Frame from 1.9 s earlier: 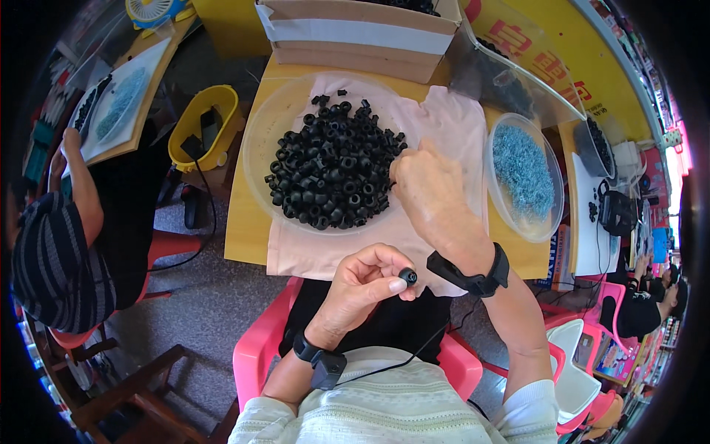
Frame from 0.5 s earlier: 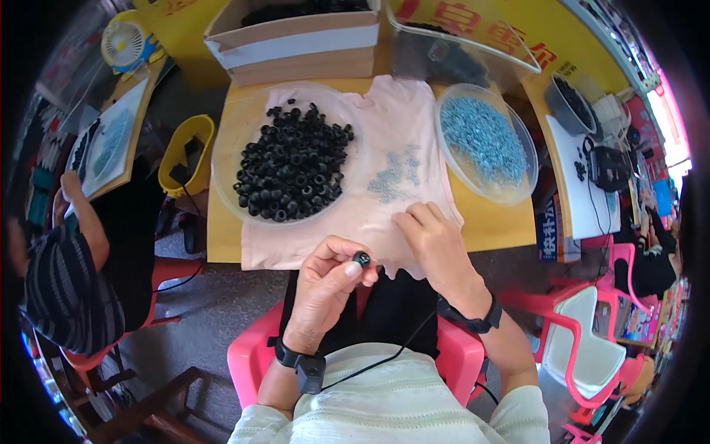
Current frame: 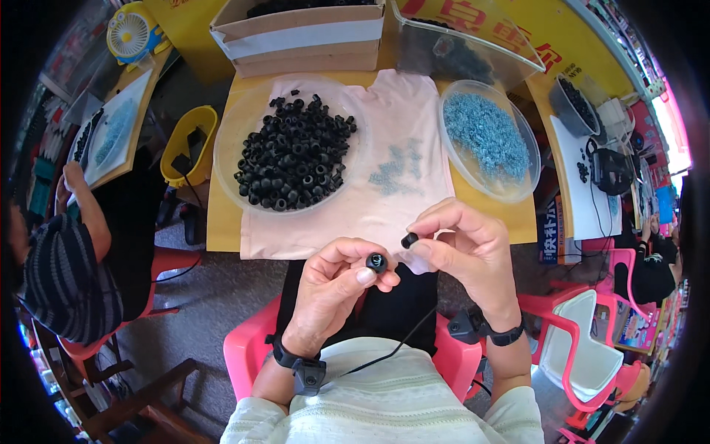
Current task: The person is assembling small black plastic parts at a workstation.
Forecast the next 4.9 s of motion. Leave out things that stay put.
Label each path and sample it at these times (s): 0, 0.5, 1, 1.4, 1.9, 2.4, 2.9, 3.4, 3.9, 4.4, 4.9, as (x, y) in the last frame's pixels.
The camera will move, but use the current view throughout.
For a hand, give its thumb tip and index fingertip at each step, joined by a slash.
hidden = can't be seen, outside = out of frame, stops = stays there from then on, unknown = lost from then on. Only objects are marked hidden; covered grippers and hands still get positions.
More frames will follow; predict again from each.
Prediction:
round black plastic cap: (376, 263) (390, 267) (386, 258) (388, 259) (389, 256) (394, 247) (395, 248) (388, 243) (390, 247) (398, 250) (402, 248)
small black plastic insert: (409, 240) (400, 256) (396, 251) (395, 248) (396, 248) (404, 242) (404, 240) (395, 238) (395, 242) (401, 242) (404, 243)
left hand: (367, 268)/(376, 250) (380, 278)/(386, 257) (378, 269)/(386, 246) (375, 263)/(384, 250) (381, 260)/(390, 247) (388, 252)/(395, 236) (387, 251)/(397, 238) (383, 247)/(389, 236) (382, 249)/(392, 241) (389, 252)/(395, 244) (393, 248)/(398, 239)
right hand: (421, 244)/(417, 231) (412, 259)/(408, 247) (404, 256)/(401, 242) (404, 253)/(400, 243) (408, 254)/(408, 242) (409, 248)/(411, 238) (410, 247)/(411, 238) (405, 244)/(406, 233) (406, 248)/(407, 240) (402, 261)/(412, 244) (403, 258)/(413, 243)

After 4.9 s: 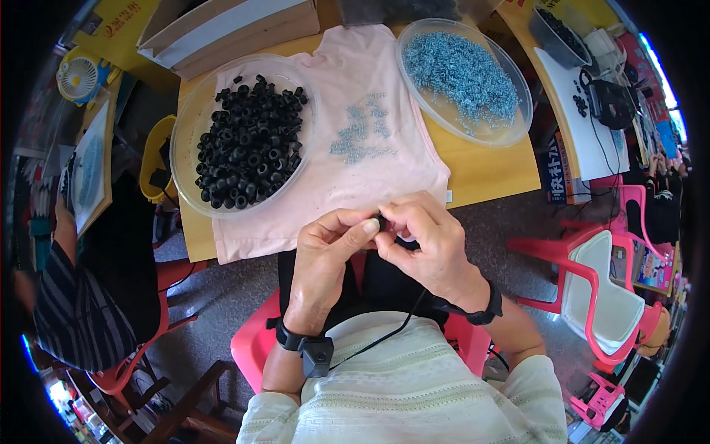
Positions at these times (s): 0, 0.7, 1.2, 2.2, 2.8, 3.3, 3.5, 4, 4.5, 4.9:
round black plastic cap: (379, 222) (375, 223) (370, 221) (372, 218) (379, 221) (370, 212) (365, 210) (371, 212) (370, 212) (362, 210)
left hand: (369, 223)/(375, 211) (359, 226)/(374, 211) (362, 228)/(371, 208) (361, 225)/(371, 207) (367, 229)/(377, 215) (361, 218)/(367, 202) (356, 221)/(356, 197) (368, 221)/(367, 201) stops
right hand: (384, 232)/(388, 216) (395, 221)/(391, 209) (400, 212)/(391, 202) (389, 213)/(386, 203) (388, 234)/(388, 211) (378, 225)/(379, 202) (384, 219)/(383, 202) (390, 211)/(393, 210) (386, 212)/(392, 210) (378, 220)/(379, 205)

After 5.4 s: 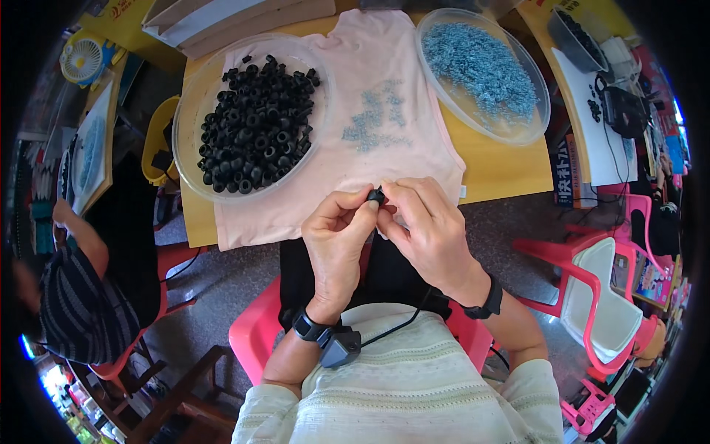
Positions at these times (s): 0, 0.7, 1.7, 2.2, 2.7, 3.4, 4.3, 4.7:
round black plastic cap: (375, 196) (381, 207) (379, 195) (389, 197) hidden hidden (356, 213) (364, 221)
small black plastic insert: (380, 193) (388, 210) (386, 195) hidden hidden hidden (367, 218) (379, 221)
left hand: (371, 201)/(372, 189) (370, 208)/(377, 204) (376, 202)/(377, 182) (386, 204)/(383, 188) (386, 206)/(387, 188) (392, 212)/(391, 198) (347, 225)/(352, 215) (357, 240)/(352, 229)
right hand: (387, 212)/(389, 185) (387, 217)/(393, 204) (396, 205)/(398, 193) (409, 198)/(413, 189) (375, 156)/(394, 177) (379, 165)/(399, 179) unknown

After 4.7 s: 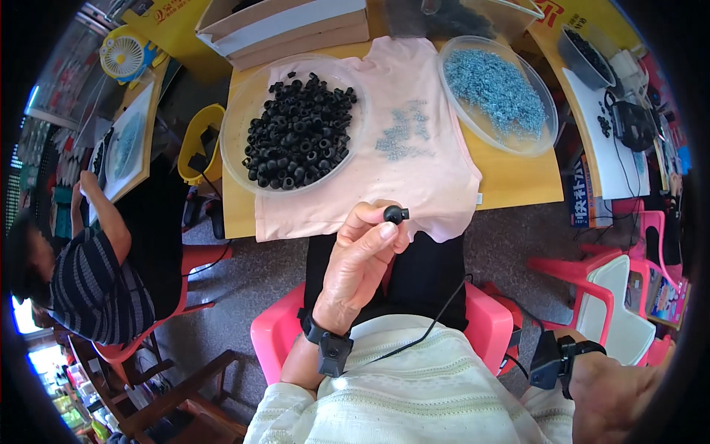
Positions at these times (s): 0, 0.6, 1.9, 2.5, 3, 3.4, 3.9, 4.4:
round black plastic cap: (393, 214) (393, 204) (403, 174) outside hidden hidden hidden hidden
left hand: (386, 230)/(381, 221) (390, 219)/(384, 207) (387, 189)/(401, 182) (325, 170)/(322, 151) (330, 168)/(329, 152) (329, 162)/(324, 152) (328, 155)/(324, 145) (320, 141)/(321, 125)
right hand: (579, 401)/(590, 419) (412, 211)/(413, 200) (414, 185)/(414, 153) outside (455, 11)/(456, 6) (436, 164)/(439, 154) (440, 162)/(444, 157) (445, 167)/(444, 162)

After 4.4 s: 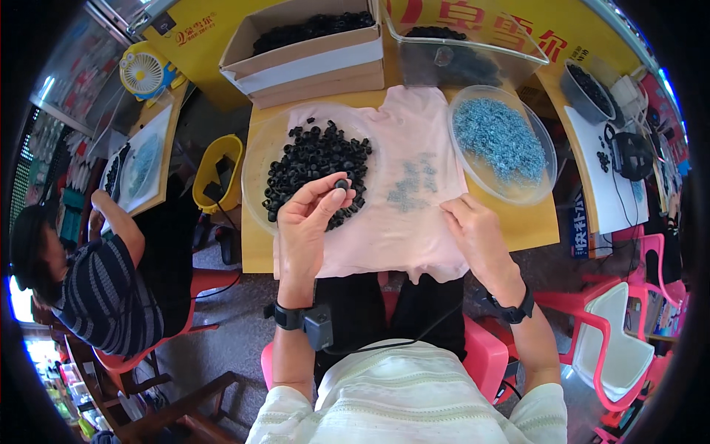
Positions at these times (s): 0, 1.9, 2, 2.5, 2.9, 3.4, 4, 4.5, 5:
left hand: (338, 192)/(339, 175) (371, 212)/(362, 191) (361, 213)/(363, 203) (556, 411)/(580, 375) outside (327, 215)/(325, 200) (331, 213)/(330, 197) (394, 250)/(392, 226) (398, 238)/(416, 223)
right hand: (450, 215)/(449, 210) (500, 174)/(499, 172) (511, 175)/(506, 172) (585, 205)/(580, 190) (473, 221)/(466, 209) (455, 226)/(456, 216) (442, 216)/(442, 211) (455, 220)/(450, 208) (454, 254)/(452, 240)

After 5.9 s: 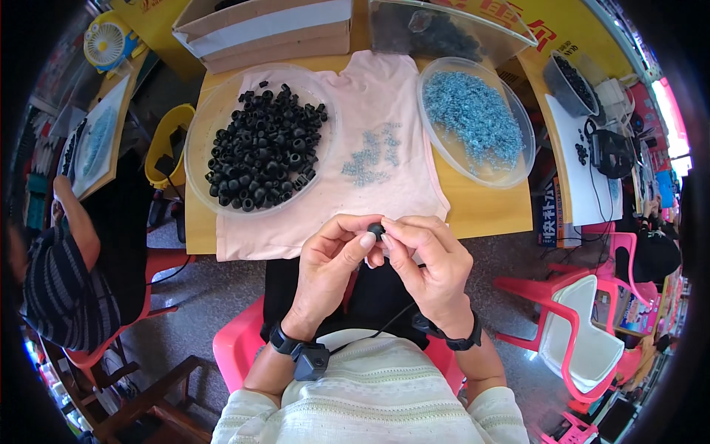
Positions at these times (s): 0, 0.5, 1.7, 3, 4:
round black plastic cap: (375, 231) (355, 214) (356, 235) (333, 213) (374, 244)
tiny bluish metal spring: (375, 222) (358, 216) (358, 236) (334, 212) hidden
small black plastic insert: hidden hidden hidden (383, 210) (386, 238)
left hand: (366, 236)/(377, 217) (346, 215)/(362, 204) (343, 238)/(356, 227) (324, 218)/(332, 211) (366, 256)/(369, 235)
right hand: (389, 241)/(389, 222) (400, 207)/(390, 183) (317, 167)/(317, 166) (395, 218)/(398, 203) (401, 242)/(393, 225)

